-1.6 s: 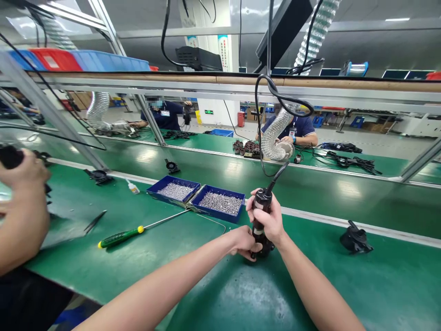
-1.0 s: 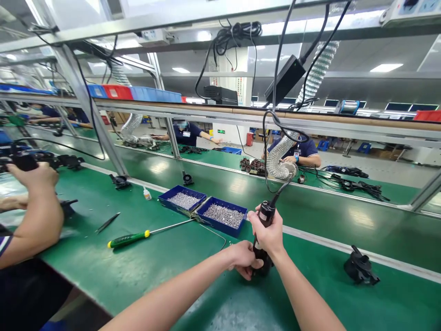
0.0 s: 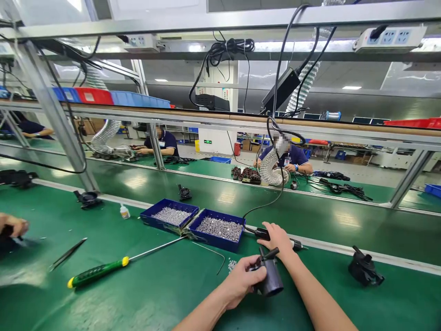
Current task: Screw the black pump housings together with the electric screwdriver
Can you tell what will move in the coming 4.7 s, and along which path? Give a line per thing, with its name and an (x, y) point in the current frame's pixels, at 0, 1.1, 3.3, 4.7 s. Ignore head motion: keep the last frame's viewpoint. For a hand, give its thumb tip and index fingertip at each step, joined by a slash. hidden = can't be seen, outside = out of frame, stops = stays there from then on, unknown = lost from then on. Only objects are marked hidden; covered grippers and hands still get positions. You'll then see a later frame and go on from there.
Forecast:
black pump housing: (269, 275) (214, 235) (246, 270) (277, 288)
left hand: (270, 270)/(272, 266) (198, 218)/(216, 228) (248, 277)/(247, 253) (212, 226)/(215, 228)
right hand: (262, 239)/(263, 225) (202, 276)/(201, 267) (270, 271)/(267, 268) (202, 293)/(204, 284)

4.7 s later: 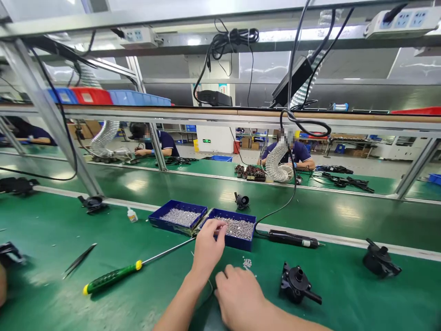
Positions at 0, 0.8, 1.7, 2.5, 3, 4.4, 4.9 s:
black electric screwdriver: (293, 239) (293, 239) (293, 239) (293, 239) (293, 239) (300, 215) (284, 228)
black pump housing: (296, 284) (281, 270) (277, 270) (275, 270) (274, 271) hidden hidden
left hand: (225, 225)/(228, 227) (239, 227)/(237, 226) (253, 246)/(254, 245) (258, 257)/(259, 264) (266, 269)/(267, 270) unknown
right hand: (221, 292)/(221, 283) (281, 244)/(286, 262) (270, 248)/(266, 255) (271, 256)/(271, 265) (271, 256)/(271, 264) (299, 198)/(292, 196) (296, 214)/(279, 208)

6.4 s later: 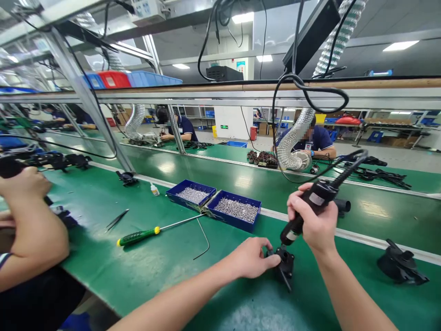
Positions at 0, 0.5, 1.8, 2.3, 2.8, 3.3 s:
black electric screwdriver: (308, 210) (298, 218) (295, 222) (292, 226) (285, 222) (285, 226)
black pump housing: (283, 264) (285, 267) (292, 271) stops
left hand: (274, 255)/(270, 254) (244, 239)/(246, 242) (290, 279)/(275, 259) (289, 279)/(274, 257) (284, 278)/(275, 259) (285, 277)/(278, 261)
right hand: (292, 198)/(298, 192) (283, 206)/(288, 201) (284, 211)/(287, 204) (277, 230)/(279, 217) (273, 211)/(278, 206) (271, 224)/(272, 212)

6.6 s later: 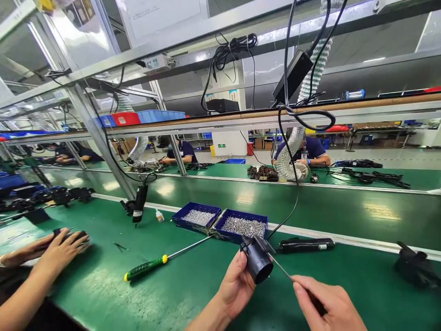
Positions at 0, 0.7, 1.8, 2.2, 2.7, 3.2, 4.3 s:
black pump housing: (257, 258) (261, 267) (240, 246) (243, 256) (251, 259) (257, 264) (273, 280)
thin L-shaped metal rod: (284, 270) (288, 272) (260, 308) (244, 328) (244, 328) hidden (297, 285)
left hand: (245, 252)/(256, 248) (247, 256)/(259, 254) (228, 240)/(236, 236) (231, 251)/(241, 242) (239, 250)/(249, 247) (245, 254)/(254, 251) (263, 283)/(265, 262)
right hand: (297, 290)/(287, 281) (295, 279)/(283, 276) (274, 314)/(278, 323) (246, 287)/(240, 283) (279, 318)/(274, 318) unknown

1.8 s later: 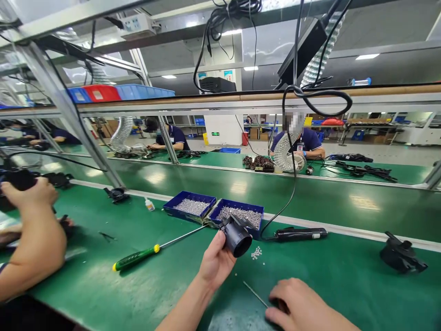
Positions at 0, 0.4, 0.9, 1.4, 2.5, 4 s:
black pump housing: (236, 235) (241, 246) (248, 249) (254, 253) (270, 268) hidden
thin L-shaped metal rod: (258, 296) (242, 316) (242, 316) hidden (301, 278) hidden
left hand: (224, 230)/(232, 226) (229, 241)/(238, 233) (236, 240)/(246, 237) (242, 244)/(251, 241) (261, 272)/(262, 251) unknown
right hand: (270, 299)/(273, 306) (241, 274)/(236, 270) (273, 301)/(268, 301) unknown

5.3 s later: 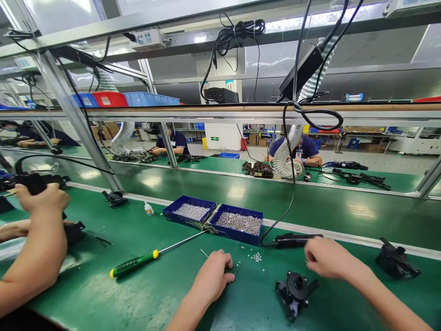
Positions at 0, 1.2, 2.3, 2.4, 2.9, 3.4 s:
black electric screwdriver: (298, 241) (298, 241) (298, 241) (298, 241) (294, 240) (309, 220)
black pump housing: (295, 292) (295, 292) (283, 292) (283, 292) (297, 295) (302, 295)
thin L-shaped metal rod: (224, 268) (205, 256) stops
left hand: (230, 280)/(232, 273) (231, 260)/(235, 265) (276, 289)/(274, 290) (276, 290)/(275, 291) (298, 304)/(285, 284) (310, 306)/(290, 285)
right hand: (313, 261)/(312, 271) (319, 264)/(312, 264) (286, 278)/(289, 285) (286, 278)/(288, 285) (294, 245)/(292, 252) (310, 210)/(300, 204)

